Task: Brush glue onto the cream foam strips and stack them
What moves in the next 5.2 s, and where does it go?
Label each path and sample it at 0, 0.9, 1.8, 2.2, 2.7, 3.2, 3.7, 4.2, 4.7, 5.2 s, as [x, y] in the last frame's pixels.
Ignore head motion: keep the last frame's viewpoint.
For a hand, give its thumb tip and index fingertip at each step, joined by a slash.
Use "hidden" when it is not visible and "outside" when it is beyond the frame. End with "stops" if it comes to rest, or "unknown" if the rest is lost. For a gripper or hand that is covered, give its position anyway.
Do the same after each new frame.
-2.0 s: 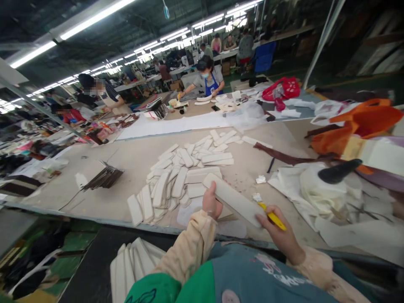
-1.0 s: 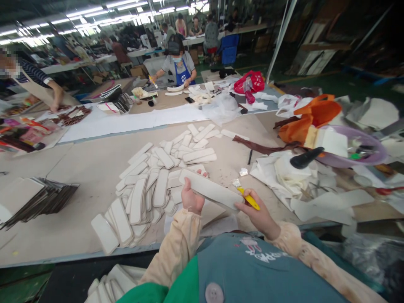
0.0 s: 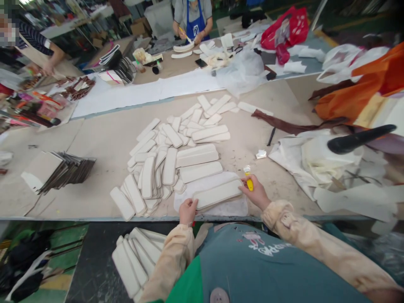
yellow-handled glue brush: [249, 179] [206, 201] [241, 184] [239, 185] [249, 178] [257, 188] [270, 200] [269, 203] [264, 205] [260, 196]
two-layer cream foam strip: [218, 194] [222, 194] [217, 193] [220, 197] [239, 200] [237, 194] [230, 190] [231, 194] [228, 196] [224, 187]
left hand: [198, 199]/[197, 202] [198, 200]/[196, 206] [198, 199]/[197, 205] [206, 200]/[206, 205] [233, 188]/[228, 174] [221, 166]/[217, 163] [205, 162]/[201, 161] [206, 164]/[200, 161] [199, 163]/[197, 165] [228, 183]/[228, 177]
right hand: [240, 187]/[245, 181] [205, 218]/[204, 208] [236, 197]/[237, 189] [233, 196]/[236, 190] [236, 186]/[244, 182] [246, 200]/[254, 193] [256, 210]/[264, 202] [256, 212]/[263, 205] [251, 213]/[259, 207] [246, 205]/[256, 200]

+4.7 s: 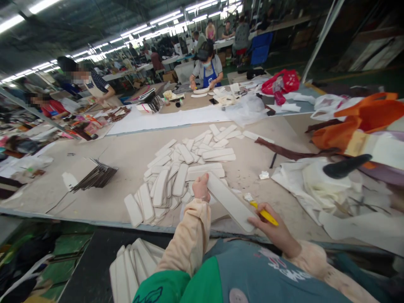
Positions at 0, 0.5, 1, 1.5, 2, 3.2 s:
yellow-handled glue brush: [262, 211] [257, 203] [251, 204] [255, 193] [262, 182] [261, 157]
two-layer cream foam strip: [231, 202] [227, 193] [222, 195] [219, 186] [222, 186] [217, 156]
left hand: [208, 173]/[206, 174] [230, 188]/[231, 185] [212, 174]/[210, 173] [198, 167]/[198, 172] [196, 179]/[198, 177] [212, 150]/[211, 152]
right hand: [250, 218]/[258, 213] [245, 209]/[255, 207] [242, 210]/[250, 207] [243, 198]/[251, 196] [252, 186]/[260, 184] [251, 160]/[258, 161]

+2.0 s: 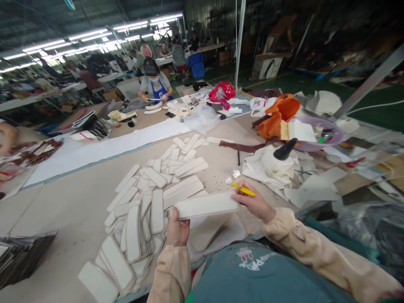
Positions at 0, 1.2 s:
yellow-handled glue brush: [242, 189] [232, 162]
two-layer cream foam strip: [206, 205] [191, 172]
left hand: [177, 208]/[178, 204] [185, 168]/[184, 170]
right hand: [234, 196]/[240, 191] [224, 167]/[229, 166]

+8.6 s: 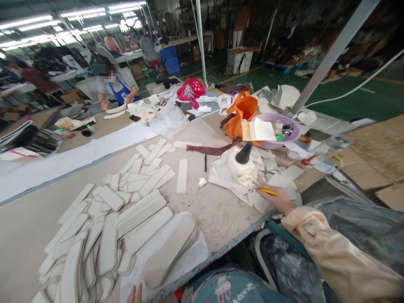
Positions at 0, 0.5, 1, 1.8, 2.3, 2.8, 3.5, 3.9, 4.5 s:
yellow-handled glue brush: [265, 190] [247, 206] [222, 228] [150, 272] [175, 244] [190, 229] [162, 269] [187, 235] [188, 236]

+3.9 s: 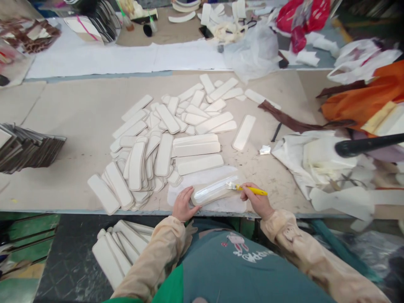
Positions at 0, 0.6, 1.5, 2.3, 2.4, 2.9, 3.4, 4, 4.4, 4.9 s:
yellow-handled glue brush: [247, 189] [252, 190] [232, 191] [211, 196] [220, 194] [257, 196] [282, 205] [285, 193] [273, 197] [257, 173]
cream foam strip: [199, 164] [199, 164] [199, 164] [199, 164] [199, 164] [199, 164] [199, 164] [215, 179] [230, 215] [219, 191]
left hand: [200, 206]/[195, 189] [200, 206]/[195, 188] [198, 208]/[191, 187] [196, 206]/[191, 188] [196, 205]/[191, 188] [186, 182]/[185, 173] [189, 174]/[190, 169] [198, 189]/[203, 189] [205, 215]/[205, 209] [198, 196]/[193, 190]
right hand: [244, 188]/[242, 189] [248, 189]/[245, 189] [229, 191]/[226, 191] [209, 195]/[206, 195] [217, 194]/[214, 193] [253, 195]/[250, 191] [275, 205]/[273, 202] [275, 196]/[278, 191] [258, 197]/[267, 195] [244, 176]/[249, 174]

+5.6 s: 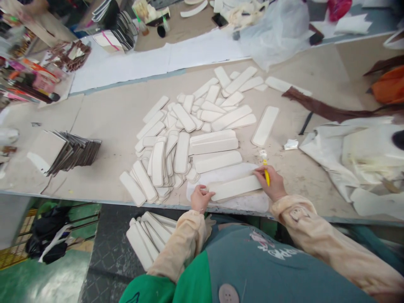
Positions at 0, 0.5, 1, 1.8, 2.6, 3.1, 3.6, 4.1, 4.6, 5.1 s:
yellow-handled glue brush: [266, 169] [263, 170] [277, 166] [269, 170] [268, 182] [270, 188] [227, 197] [228, 196] [271, 188] [309, 189]
cream foam strip: [235, 187] [233, 187] [236, 186] [238, 186] [236, 189] [234, 188] [236, 189] [234, 189] [235, 190] [264, 194]
left hand: [213, 192]/[206, 188] [211, 192]/[207, 188] [212, 191]/[204, 184] [238, 198]/[233, 178] [234, 200]/[233, 180] [220, 193]/[211, 179] [211, 194]/[205, 190] [212, 193]/[206, 188] [211, 193]/[206, 192] [256, 189]/[241, 183]
right hand: [256, 173]/[258, 171] [254, 173]/[256, 171] [267, 170]/[269, 167] [264, 175]/[263, 172] [262, 186]/[262, 181] [261, 195]/[262, 191] [228, 206]/[224, 203] [228, 206]/[225, 200] [265, 198]/[264, 191] [290, 204]/[301, 189]

